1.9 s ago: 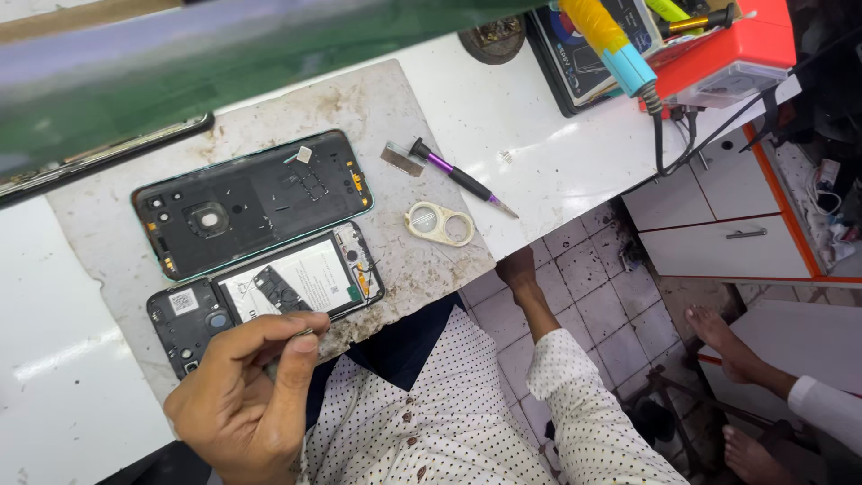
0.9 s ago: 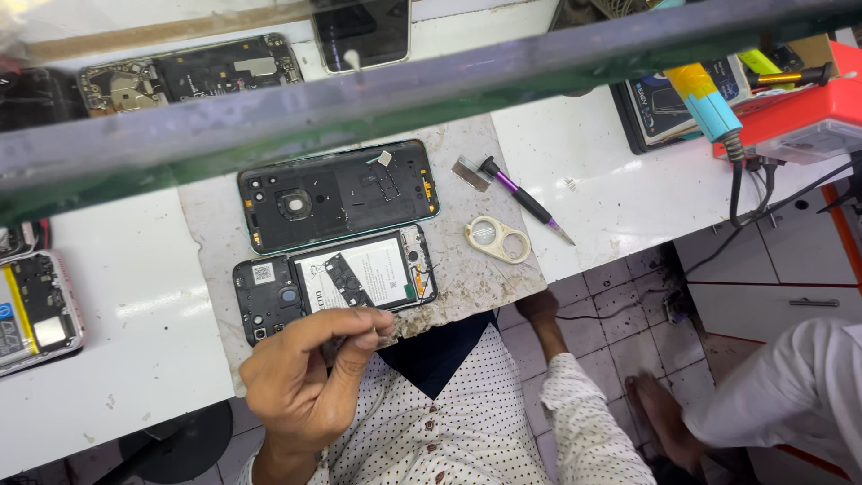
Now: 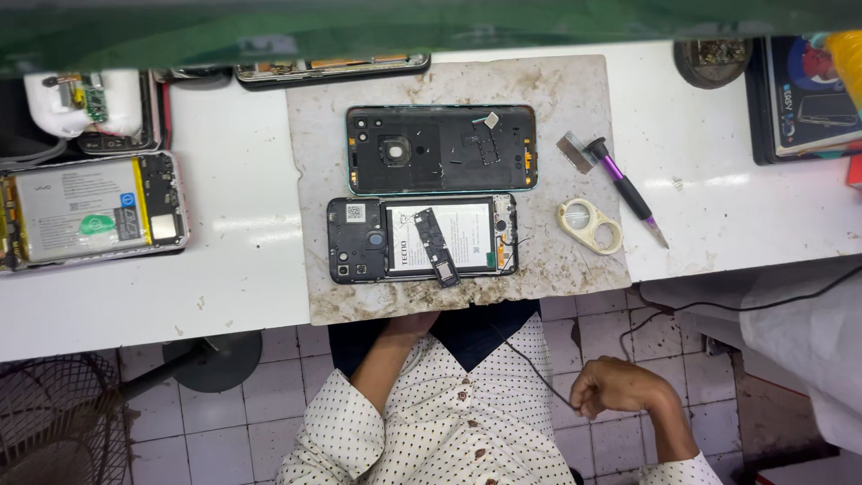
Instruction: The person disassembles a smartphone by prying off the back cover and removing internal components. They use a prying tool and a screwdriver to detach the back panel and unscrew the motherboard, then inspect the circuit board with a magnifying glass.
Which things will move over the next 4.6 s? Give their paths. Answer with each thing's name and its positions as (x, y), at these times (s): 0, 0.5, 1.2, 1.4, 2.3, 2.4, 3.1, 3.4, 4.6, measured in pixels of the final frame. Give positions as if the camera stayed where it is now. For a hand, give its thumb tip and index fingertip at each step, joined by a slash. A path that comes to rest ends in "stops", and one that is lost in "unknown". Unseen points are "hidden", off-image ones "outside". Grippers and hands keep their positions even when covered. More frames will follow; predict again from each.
small green circuit board: hidden hidden (458, 222) (472, 217) (463, 224) (463, 225) (408, 194) (399, 194) (456, 214)
black multi-head charging cable: (555, 388) (517, 362) (541, 284) (528, 215) (517, 227) (515, 229) (656, 244) (645, 250) (508, 212)
left hand: (430, 281)/(448, 267) (522, 459)/(537, 453) (462, 232)/(463, 196) (471, 240)/(474, 193) (459, 243)/(461, 204) (458, 243)/(459, 205) (401, 206)/(400, 189) (390, 206)/(388, 190) (440, 232)/(446, 190)
right hand: (584, 408)/(573, 406) (495, 294)/(482, 314) (532, 292)/(526, 262) (520, 232)/(518, 201) (498, 240)/(494, 225) (493, 243)/(491, 227) (537, 245)/(516, 224) (519, 245)/(502, 219) (491, 231)/(478, 212)

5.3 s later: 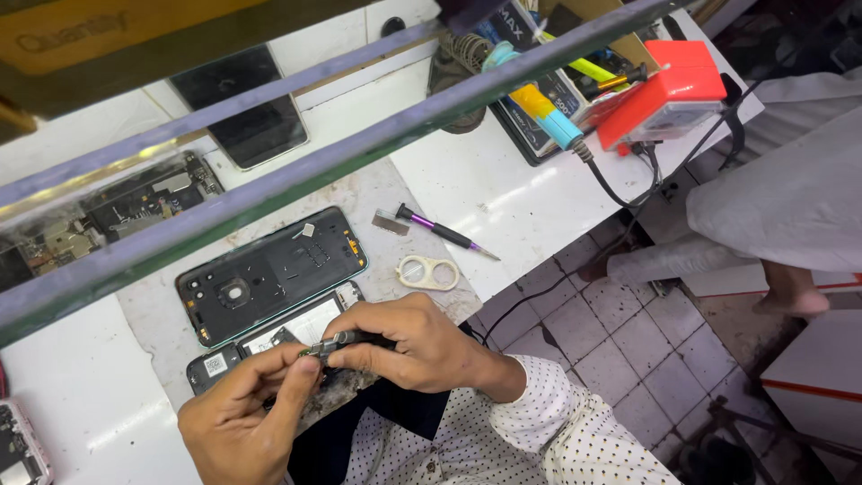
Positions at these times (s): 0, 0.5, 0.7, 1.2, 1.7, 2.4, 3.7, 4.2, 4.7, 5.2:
small green circuit board: (310, 353) (309, 358) (312, 356) (319, 366) (314, 370) (288, 356) (306, 364) (312, 367) (316, 372) (310, 361)
black multi-head charging cable: (347, 341) (343, 348) (347, 345) (352, 360) (342, 368) (395, 311) (361, 344) (360, 349) (344, 360) (358, 342)
left hand: (310, 362)/(305, 348) (307, 364)/(301, 347) (309, 365)/(304, 347) (308, 367)/(302, 354) (298, 358)/(292, 347) (295, 368)/(285, 351) (308, 379)/(295, 350) (310, 379)/(301, 356) (313, 379)/(301, 355) (315, 380)/(275, 334)
right hand: (340, 361)/(331, 342) (341, 366)/(329, 343) (341, 367)/(331, 343) (338, 382)/(323, 356) (361, 358)/(321, 354) (382, 324)/(376, 307) (348, 361)/(339, 343) (349, 366)/(341, 346) (338, 373)/(330, 356) (345, 364)/(333, 343)

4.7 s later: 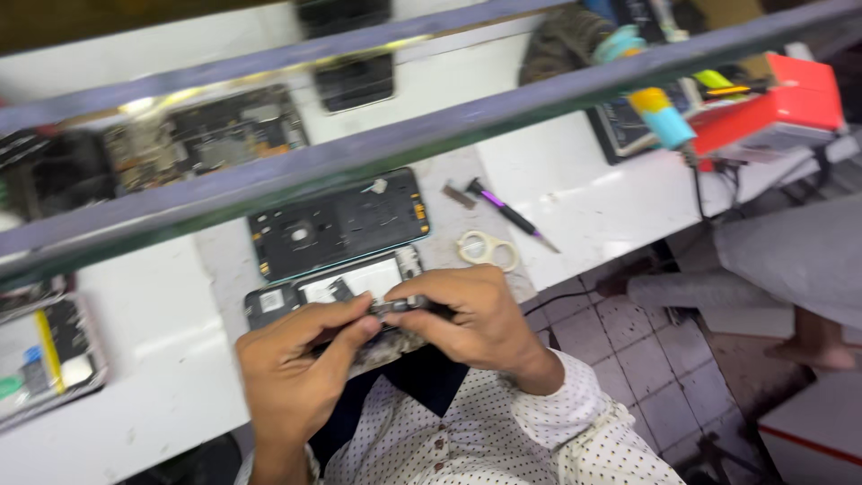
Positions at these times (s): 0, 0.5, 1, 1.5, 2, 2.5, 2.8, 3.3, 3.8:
small green circuit board: (373, 311) (374, 300) (535, 458) (473, 351) (469, 401) (465, 454) (410, 367) (416, 345) (372, 326)
black multi-head charging cable: (404, 306) (426, 291) (587, 423) (532, 384) (492, 382) (471, 365) (465, 361) (452, 367) (497, 358)
left hand: (369, 317)/(362, 292) (372, 318)/(342, 265) (378, 328)/(355, 269) (375, 326)/(354, 271) (374, 328)/(352, 273) (370, 323)/(364, 285) (400, 374)/(398, 346) (414, 345)/(411, 333) (386, 342)/(369, 321)
right hand: (397, 317)/(391, 299) (410, 310)/(401, 286) (543, 411)/(537, 384) (454, 374)/(488, 357) (547, 450)/(578, 451) (478, 455)/(500, 435) (432, 371)/(434, 344) (427, 360)/(427, 336) (432, 442)/(395, 399)

